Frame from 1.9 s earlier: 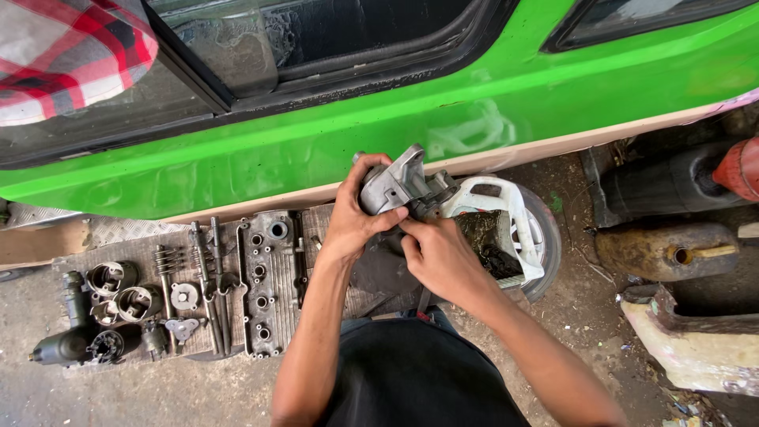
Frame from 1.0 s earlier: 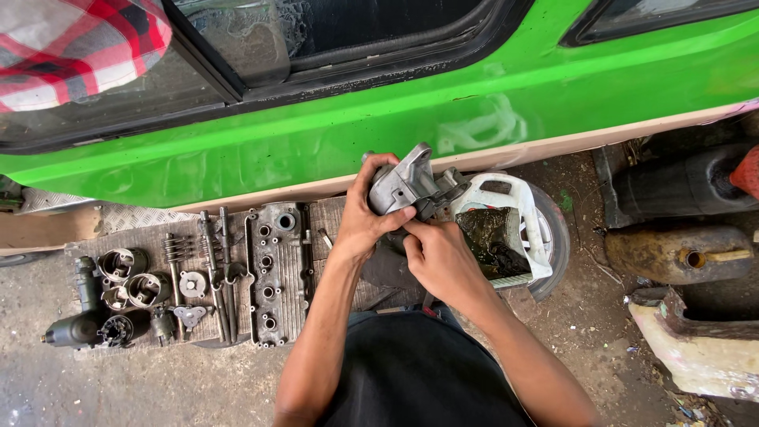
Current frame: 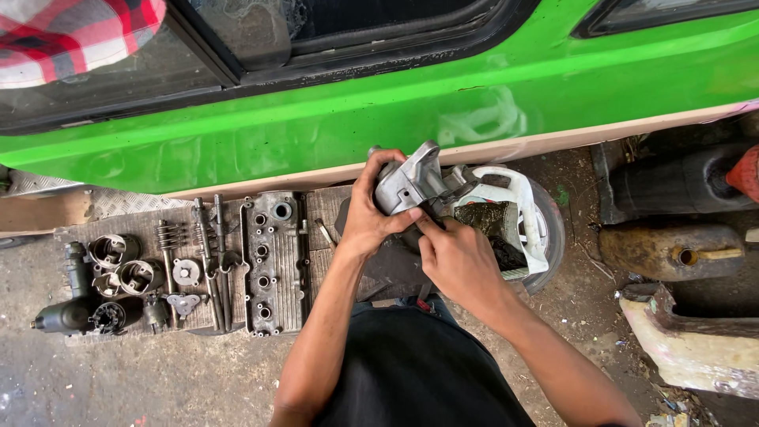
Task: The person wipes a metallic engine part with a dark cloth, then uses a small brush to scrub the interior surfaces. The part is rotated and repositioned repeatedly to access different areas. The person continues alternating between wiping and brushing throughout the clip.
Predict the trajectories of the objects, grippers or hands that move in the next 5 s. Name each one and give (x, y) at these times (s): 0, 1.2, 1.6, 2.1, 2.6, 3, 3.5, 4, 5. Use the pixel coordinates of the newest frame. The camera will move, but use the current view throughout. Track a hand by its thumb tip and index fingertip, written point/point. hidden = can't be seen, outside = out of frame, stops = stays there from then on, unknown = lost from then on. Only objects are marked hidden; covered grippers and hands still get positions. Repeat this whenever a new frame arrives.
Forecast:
silver metal starter motor housing: (417, 185) (412, 181) (413, 183) (409, 181) (410, 176) (392, 179) (410, 184) (406, 174) (373, 172)
dark cloth rag: (400, 257) (399, 255) (399, 258) (386, 257) (396, 263) (406, 252) (393, 258) (405, 251) (418, 231)
left hand: (423, 214)/(406, 161) (415, 211)/(398, 157) (412, 213)/(397, 159) (413, 207)/(396, 154) (406, 203)/(389, 149) (372, 208)/(363, 142) (403, 226)/(389, 160) (412, 208)/(386, 155) (337, 198)/(341, 147)
right hand: (427, 238)/(419, 216) (426, 245)/(414, 213) (409, 243)/(398, 220) (406, 240)/(396, 222) (397, 241)/(383, 222) (443, 249)/(426, 218) (422, 255)/(407, 221) (436, 240)/(424, 208) (460, 205)/(450, 176)

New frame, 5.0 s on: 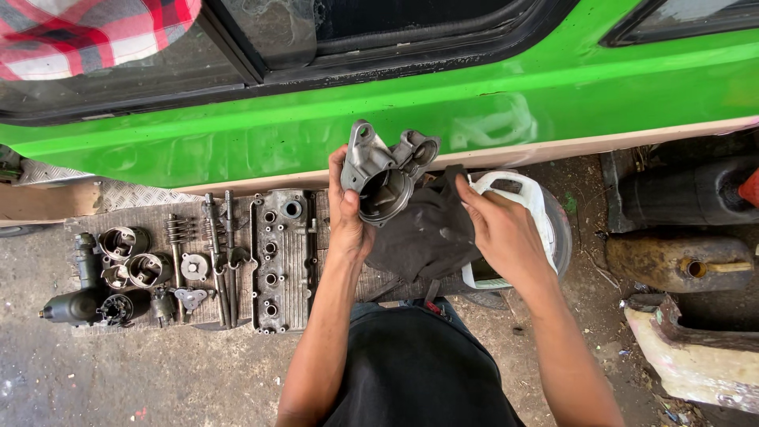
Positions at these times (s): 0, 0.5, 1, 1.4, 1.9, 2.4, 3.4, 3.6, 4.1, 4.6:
silver metal starter motor housing: (384, 173) (391, 184) (395, 198) (407, 186) (415, 184) (424, 182) (424, 197) (428, 199) (432, 197) (428, 184)
dark cloth rag: (426, 232) (431, 243) (451, 246) (415, 236) (409, 240) (417, 237) (412, 243) (415, 246) (415, 248) (425, 244)
left hand: (349, 199)/(351, 147) (349, 215)/(361, 156) (357, 202)/(353, 155) (393, 183)/(381, 161) (403, 174)/(392, 156) (414, 169)/(401, 156) (414, 178)/(403, 167) (415, 184)/(402, 170) (420, 185)/(408, 171) (418, 168)/(401, 162)
right hand: (469, 208)/(459, 179) (482, 219)/(474, 223) (499, 258)/(489, 264) (419, 248)/(422, 243) (417, 241)/(424, 246) (430, 240)/(435, 244) (428, 247)/(430, 249) (430, 250)/(433, 260) (428, 241)/(430, 254) (449, 235)/(458, 235)

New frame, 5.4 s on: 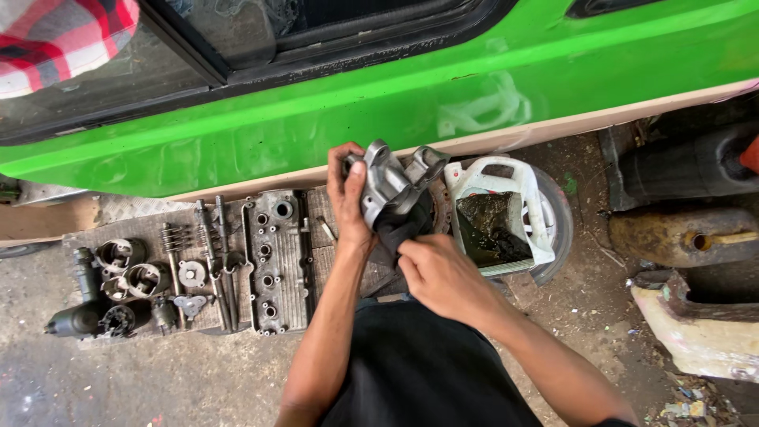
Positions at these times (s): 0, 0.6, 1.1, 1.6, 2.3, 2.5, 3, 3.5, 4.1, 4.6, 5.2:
silver metal starter motor housing: (391, 181) (396, 188) (387, 181) (394, 173) (391, 166) (393, 163) (396, 171) (406, 172) (382, 177) (378, 183) (391, 181)
dark cloth rag: (403, 228) (384, 231) (398, 237) (401, 234) (399, 233) (397, 230) (392, 233) (394, 235) (397, 229) (403, 236) (386, 247)
left hand: (360, 165)/(360, 153) (367, 169)/(368, 158) (365, 162)/(359, 158) (378, 153)/(369, 147) (377, 139)/(368, 133) (388, 141)/(366, 132) (382, 148)/(370, 137) (395, 146)/(384, 138) (335, 174)/(346, 142) (342, 151)/(370, 138) (360, 147)/(378, 143)
right hand: (402, 257)/(408, 261) (385, 245)/(385, 246) (426, 235)/(425, 234) (429, 233)/(429, 233) (436, 228)/(430, 218) (427, 225)/(429, 222) (415, 237)/(415, 239) (405, 240)/(408, 243) (405, 254)/(405, 250) (419, 234)/(422, 225) (406, 231)/(397, 213)

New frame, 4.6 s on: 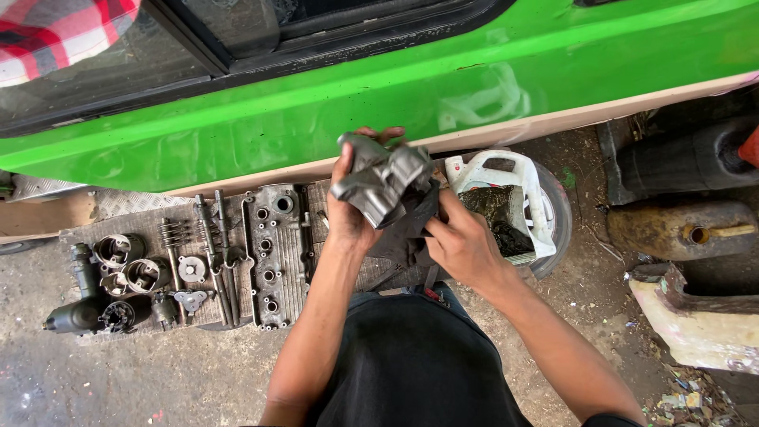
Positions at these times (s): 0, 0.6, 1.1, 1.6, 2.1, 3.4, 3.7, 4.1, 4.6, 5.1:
silver metal starter motor housing: (382, 177) (394, 175) (377, 164) (391, 166) (392, 170) (366, 167) (359, 173) (365, 174) (368, 162) (372, 159)
dark cloth rag: (407, 230) (389, 242) (394, 219) (395, 227) (417, 235) (438, 198) (425, 217) (423, 230) (411, 204) (401, 202)
left hand: (346, 145)/(373, 132) (363, 141)/(380, 137) (342, 129)/(362, 130) (364, 131)/(382, 137) (366, 141)/(397, 138) (309, 164)/(334, 143) (317, 170)/(339, 156) (323, 170)/(342, 156) (345, 165)/(349, 144) (339, 155)/(347, 140)
right hand: (423, 228)/(426, 219) (410, 226)/(400, 208) (416, 220)/(410, 211) (408, 223)/(407, 222) (418, 217)/(411, 207) (466, 203)/(466, 181) (462, 201)/(451, 192) (451, 223)/(439, 203) (415, 222)/(422, 217) (390, 218)/(389, 208)

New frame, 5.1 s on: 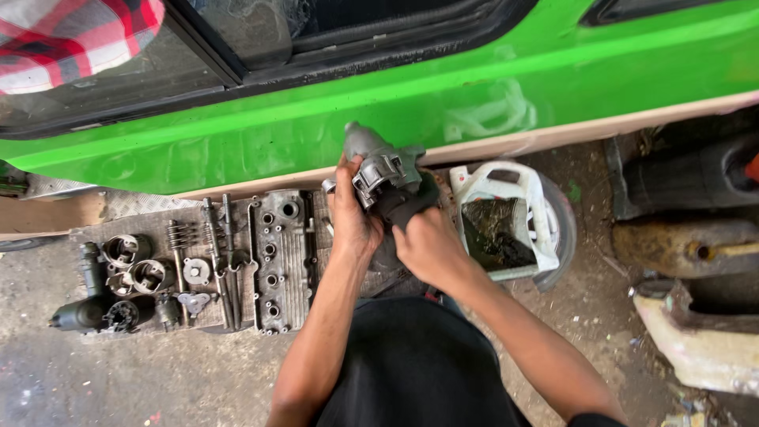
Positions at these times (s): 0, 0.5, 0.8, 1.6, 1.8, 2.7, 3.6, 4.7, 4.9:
silver metal starter motor housing: (379, 166) (380, 162) (379, 157) (384, 154) (389, 152) (371, 157) (385, 152) stops
dark cloth rag: (407, 209) (398, 227) (400, 215) (401, 215) (401, 219) (404, 217) (403, 208) (409, 198) (403, 207)
left hand: (348, 161)/(355, 147) (336, 157)/(361, 147) (361, 153)/(354, 139) (360, 142)/(367, 135) (377, 142)/(364, 124) (327, 157)/(342, 145) (348, 157)/(368, 133) (362, 158)/(365, 134) (350, 159)/(360, 142)
right hand: (396, 224)/(395, 215) (390, 220)/(385, 221) (412, 221)/(423, 225) (410, 212)/(421, 215) (424, 207)/(431, 212) (414, 245)/(424, 250) (394, 221)/(394, 223) (403, 212)/(416, 219) (395, 212)/(398, 217)

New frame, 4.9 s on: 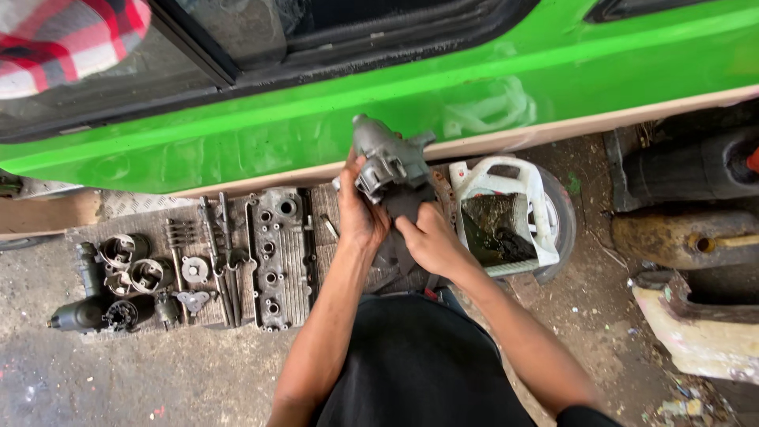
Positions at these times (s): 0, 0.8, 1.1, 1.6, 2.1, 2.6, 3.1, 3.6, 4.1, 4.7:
silver metal starter motor housing: (387, 157) (351, 163) (356, 160) (383, 165) (397, 170) (385, 197) (386, 187) (390, 178) stops
dark cloth rag: (403, 211) (407, 216) (416, 221) (417, 220) (413, 224) (417, 216) (418, 216) (395, 238) (392, 233) (397, 231)
left hand: (348, 163)/(359, 144) (307, 164)/(325, 149) (315, 170)/(342, 153) (342, 173)/(359, 162) (373, 185)/(370, 170) (367, 174)/(366, 146) (378, 167)/(372, 150) (392, 170)/(382, 151) (380, 163)/(371, 147) (387, 165)/(378, 149)
right hand: (395, 217)/(397, 221) (426, 211)/(420, 184) (448, 204)/(459, 205) (417, 222)/(416, 214) (428, 187)/(430, 182) (424, 214)/(408, 196) (428, 211)/(417, 186) (404, 223)/(415, 230) (402, 219)/(407, 220) (408, 217)/(414, 219)

